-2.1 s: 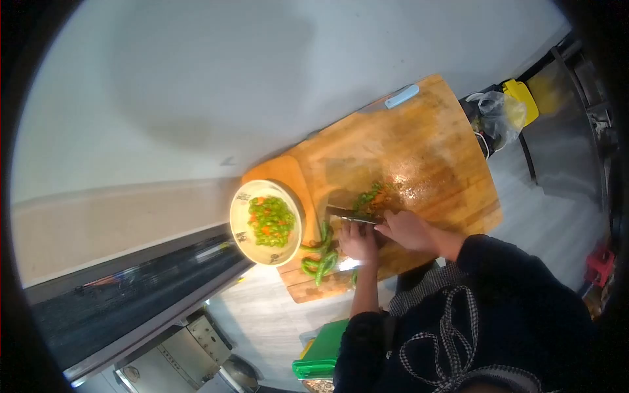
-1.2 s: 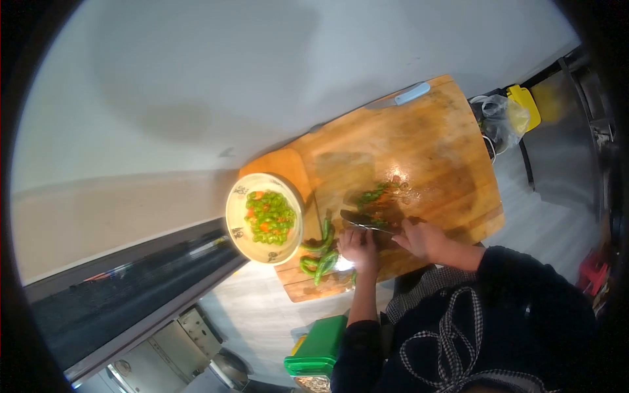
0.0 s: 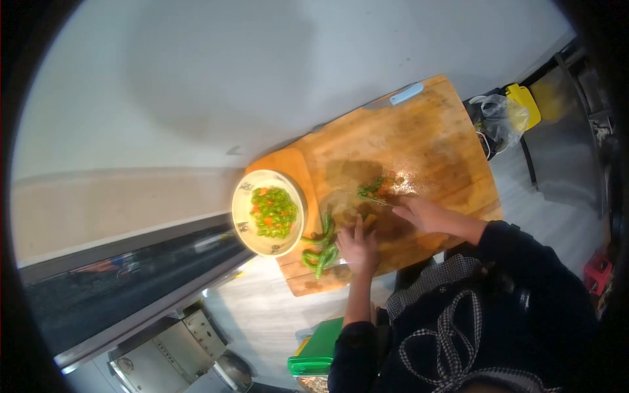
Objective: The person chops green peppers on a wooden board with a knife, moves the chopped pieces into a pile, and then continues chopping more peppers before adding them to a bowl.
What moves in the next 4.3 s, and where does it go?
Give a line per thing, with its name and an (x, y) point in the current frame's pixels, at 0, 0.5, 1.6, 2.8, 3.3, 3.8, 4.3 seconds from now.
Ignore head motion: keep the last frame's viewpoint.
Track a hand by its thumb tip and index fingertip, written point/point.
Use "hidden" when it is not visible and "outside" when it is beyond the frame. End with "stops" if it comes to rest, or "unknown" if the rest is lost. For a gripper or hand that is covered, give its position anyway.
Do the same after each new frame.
kitchen knife with steel blade: (378, 201) (393, 198) (419, 185) (434, 184) (498, 164) (550, 122) (409, 184)
yellowish-green pepper: (368, 223) (366, 214) (400, 193) (436, 207) (451, 173) (491, 142) (367, 219)
left hand: (370, 230)/(362, 220) (366, 229)/(360, 220) (389, 211)/(393, 205) (440, 209)/(434, 204) (450, 183)/(443, 171) (501, 148)/(491, 130) (370, 227)/(362, 219)
right hand: (395, 210)/(403, 209) (423, 212)/(427, 217) (449, 207)/(447, 207) (450, 198)/(454, 201) (515, 187)/(511, 193) (562, 151)/(556, 168) (440, 203)/(438, 203)

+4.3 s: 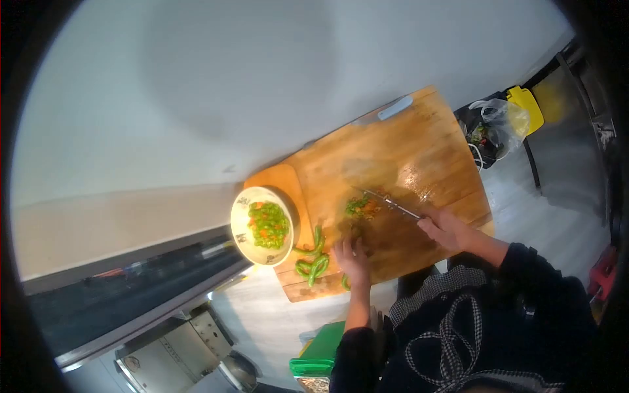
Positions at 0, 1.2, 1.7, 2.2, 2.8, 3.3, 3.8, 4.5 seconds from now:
kitchen knife with steel blade: (391, 203) (350, 234) (356, 219) (348, 219) (354, 228) stops
yellowish-green pepper: (354, 234) (352, 246) (355, 234) (356, 238) (354, 240) stops
left hand: (357, 241)/(349, 233) (355, 243)/(352, 243) (361, 228)/(357, 225) stops
right hand: (421, 222)/(421, 221) (375, 253)/(386, 249) (379, 234)/(388, 229) (370, 236)/(382, 230) (379, 242)/(391, 238) stops

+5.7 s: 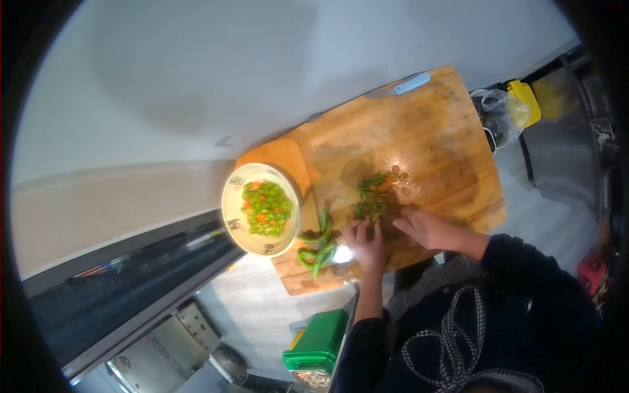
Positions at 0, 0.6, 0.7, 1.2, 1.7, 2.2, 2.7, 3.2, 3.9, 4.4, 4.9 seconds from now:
kitchen knife with steel blade: (371, 210) (363, 208) (360, 206) (463, 144) (528, 119) (370, 205) (358, 202) (358, 208) (362, 212) (361, 212) (357, 215)
yellowish-green pepper: (370, 230) (370, 220) (369, 217) (419, 204) hidden hidden hidden hidden hidden hidden hidden
slender green pepper: hidden hidden hidden (380, 211) (380, 211) (367, 216) (364, 219) (364, 224) stops
left hand: (376, 223)/(367, 219) (376, 222)/(371, 217) (375, 223)/(371, 217) (418, 212)/(412, 204) (453, 185)/(443, 167) (367, 213)/(365, 212) (367, 213)/(365, 212) (366, 218)/(365, 217) stops
right hand: (396, 224)/(404, 218) (389, 228)/(397, 221) (389, 227)/(393, 219) (500, 173)/(494, 193) (550, 161)/(539, 177) (397, 221)/(409, 220) (385, 214)/(394, 214) (384, 222)/(397, 220) (392, 226)/(401, 224) (388, 225)/(398, 219) (386, 226)/(398, 221)

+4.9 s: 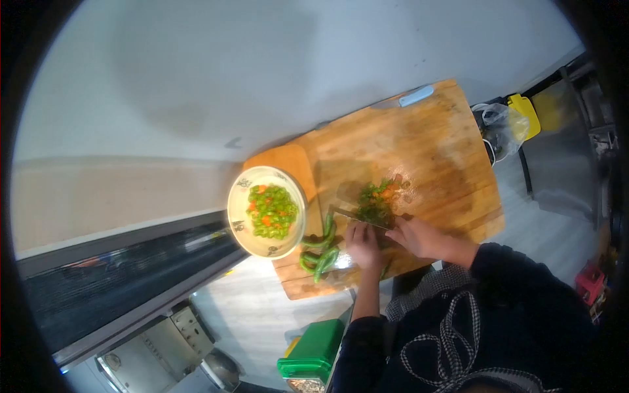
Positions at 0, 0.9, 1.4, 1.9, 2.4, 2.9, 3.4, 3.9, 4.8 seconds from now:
kitchen knife with steel blade: (361, 220) (359, 215) (357, 215) (360, 216) (358, 216) (357, 210) (372, 212) (373, 205) (369, 204)
curved green pepper: (385, 269) (385, 269) (385, 269) (385, 269) (385, 269) (385, 269) (376, 244) (370, 220) (366, 219)
pile of chopped green and orange pepper: (379, 198) (379, 198) (379, 198) (379, 198) (379, 198) (379, 198) (382, 194) (386, 187) (386, 187)
left hand: (369, 228)/(366, 223) (366, 228)/(364, 225) (361, 230)/(361, 225) (363, 228)/(362, 226) (362, 226)/(360, 224) (362, 229)/(358, 225) (377, 248)/(373, 240) (373, 213)/(368, 210) (373, 211)/(369, 213)
right hand: (389, 232)/(400, 227) (387, 230)/(398, 228) (382, 229)/(394, 230) (385, 227)/(398, 233) (384, 228)/(395, 235) (378, 225)/(387, 229) (396, 222)/(405, 227) (401, 219)/(411, 216) (396, 218)/(408, 217)

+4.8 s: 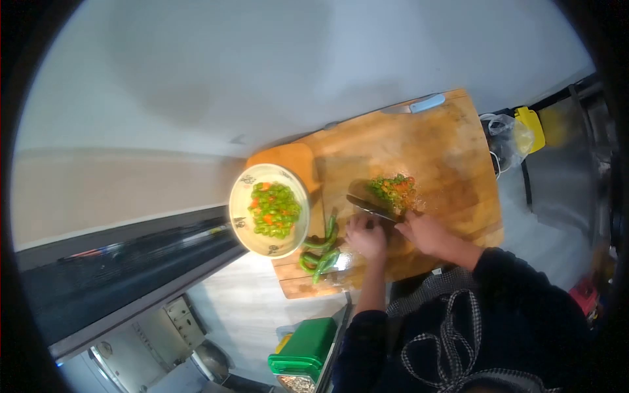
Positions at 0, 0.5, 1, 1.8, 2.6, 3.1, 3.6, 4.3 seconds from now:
kitchen knife with steel blade: (374, 209) (366, 211) (365, 211) (363, 214) (368, 213) (355, 213) (366, 216) (371, 217)
right hand: (400, 225)/(411, 224) (391, 226)/(403, 222) (389, 228)/(402, 225) (387, 230)/(402, 230) (392, 230)/(404, 226) (378, 226)/(392, 227) (393, 232)/(405, 226) (398, 232)/(409, 227)

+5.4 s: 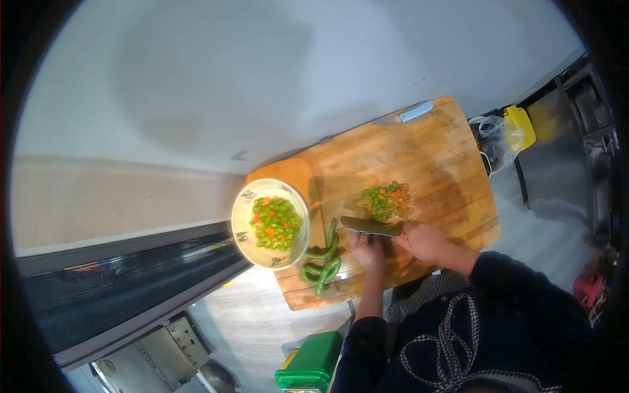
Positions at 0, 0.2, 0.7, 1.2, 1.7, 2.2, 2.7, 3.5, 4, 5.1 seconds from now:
curved green pepper: (371, 239) (371, 237) (370, 238) (370, 237) (382, 234) (380, 239) (379, 236) (376, 242) stops
left hand: (373, 233)/(369, 226) (374, 235)/(372, 228) (374, 234)/(370, 224) (373, 234)/(372, 230) (389, 242)/(380, 229) (384, 238)/(380, 233) (383, 239)/(382, 234) (382, 240)/(377, 236) (380, 242)/(374, 239) (381, 242)/(372, 240)
right hand: (398, 240)/(407, 232) (390, 234)/(403, 230) (396, 242)/(407, 236) (396, 236)/(408, 238) (400, 226)/(409, 232) (403, 237)/(412, 238) (396, 236)/(405, 237) (391, 242)/(402, 241) stops

